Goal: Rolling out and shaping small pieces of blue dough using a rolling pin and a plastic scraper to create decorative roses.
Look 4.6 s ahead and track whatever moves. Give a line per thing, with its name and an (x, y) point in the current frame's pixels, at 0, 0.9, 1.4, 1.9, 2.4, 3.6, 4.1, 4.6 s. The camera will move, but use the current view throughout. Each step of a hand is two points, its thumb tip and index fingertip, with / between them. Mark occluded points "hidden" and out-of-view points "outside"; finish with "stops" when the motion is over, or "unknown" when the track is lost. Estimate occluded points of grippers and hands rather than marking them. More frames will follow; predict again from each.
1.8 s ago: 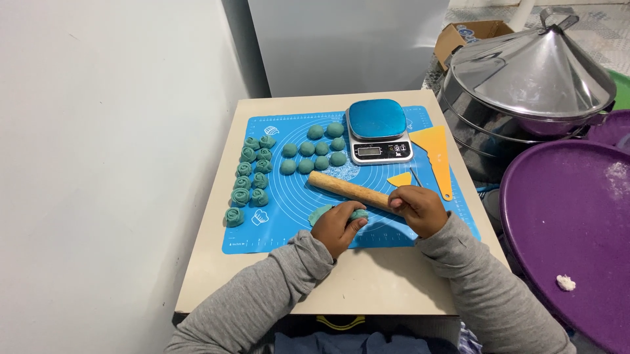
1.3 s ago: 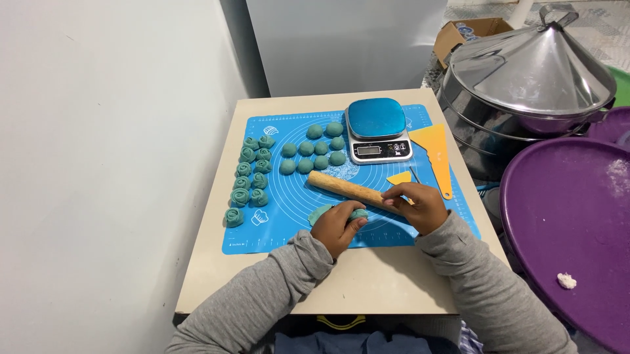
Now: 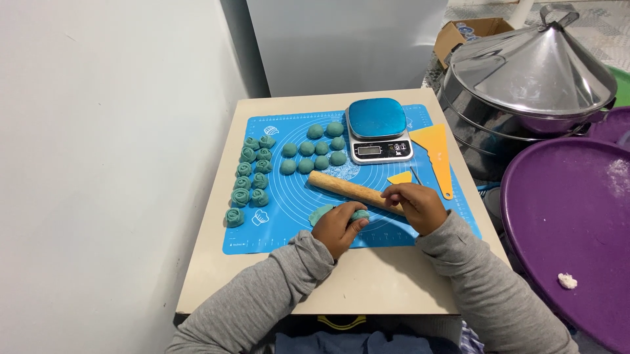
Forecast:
small lump of blue dough: (360, 215) (359, 215) (359, 217) (428, 170) hidden (436, 189) stops
flattened sheet of blue dough: (321, 214) (321, 214) (321, 214) (321, 214) (321, 214) (333, 222) stops
left hand: (365, 218)/(365, 207) (366, 222)/(363, 202) (364, 225)/(357, 195) (361, 216)/(359, 202) (359, 214)/(360, 207) (327, 204)/(332, 202) (320, 202)/(326, 199) (319, 210)/(324, 184)
right hand: (394, 191)/(384, 196) (379, 203)/(378, 205) (367, 230)/(368, 232) (422, 165)/(425, 168) (433, 181)/(437, 185) (342, 206)/(333, 206) (345, 202)/(341, 198) (350, 198)/(347, 202)

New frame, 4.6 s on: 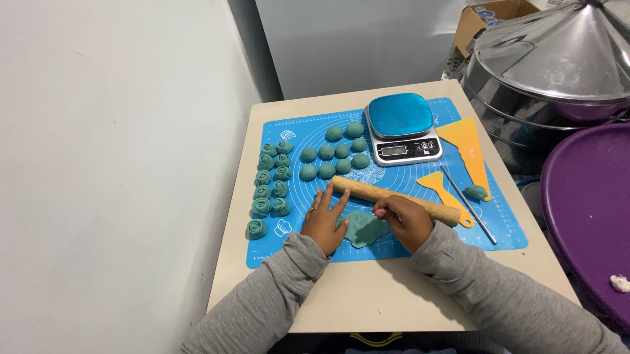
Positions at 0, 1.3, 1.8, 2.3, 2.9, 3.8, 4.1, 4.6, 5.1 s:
left hand: (345, 219)/(348, 190) (350, 223)/(349, 197) (350, 223)/(349, 198) stops
right hand: (378, 206)/(375, 210) (384, 203)/(375, 209) (387, 209)/(373, 211) (378, 216)/(363, 205) (388, 209)/(378, 212) (372, 219)/(367, 215) (378, 215)/(369, 218) (378, 213)/(369, 212) (381, 209)/(381, 218)

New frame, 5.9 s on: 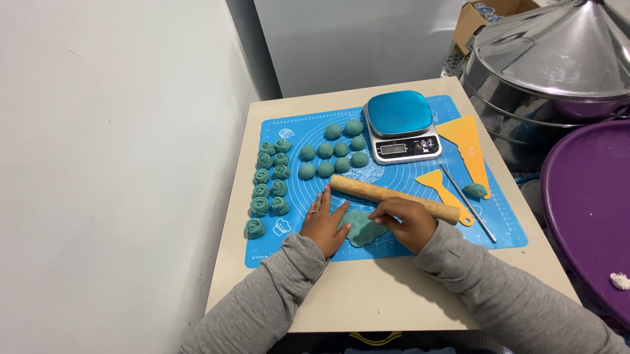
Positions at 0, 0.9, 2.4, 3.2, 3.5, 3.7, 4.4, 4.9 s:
right hand: (374, 215)/(370, 216) (380, 210)/(367, 208) (384, 215)/(371, 209) (383, 211)/(371, 209) (380, 211)/(367, 203) (381, 213)/(369, 207) (380, 214)/(373, 220) (367, 228)/(366, 230)

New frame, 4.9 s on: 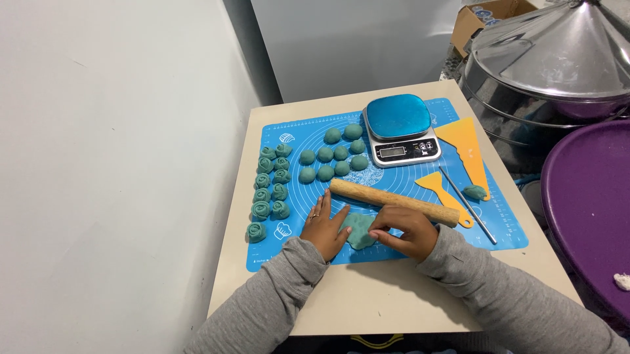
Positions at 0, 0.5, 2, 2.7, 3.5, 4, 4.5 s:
right hand: (366, 230)/(365, 232) (370, 228)/(370, 233) (380, 216)/(374, 216) (385, 215)/(374, 219) (394, 209)/(383, 211) (386, 215)/(385, 220) (379, 219)/(377, 216)

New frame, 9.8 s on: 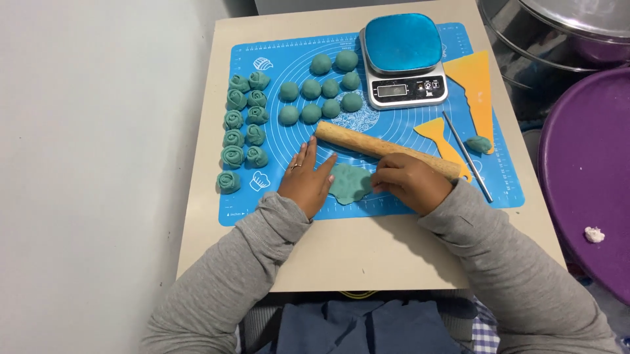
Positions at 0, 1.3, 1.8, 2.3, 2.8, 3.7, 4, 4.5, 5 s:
flattened sheet of blue dough: (349, 184) (353, 187) (360, 186) stops
small yellow plastic scraper: (443, 146) (443, 146) (443, 146) (443, 146) (443, 146) (443, 146) (440, 148) (454, 119) (432, 133)
left hand: (330, 176)/(334, 156) (333, 189)/(350, 186) (336, 190)/(361, 186) (337, 190)/(358, 189) (335, 194)/(357, 188) (337, 195)/(359, 188) stops
right hand: (377, 184)/(373, 184) (370, 178)/(361, 170) (470, 170)/(483, 173) (476, 180)/(480, 163) (474, 180)/(476, 172) (472, 177)/(471, 167) (468, 180)/(470, 170) (468, 128)/(474, 125) (459, 136)/(460, 133)

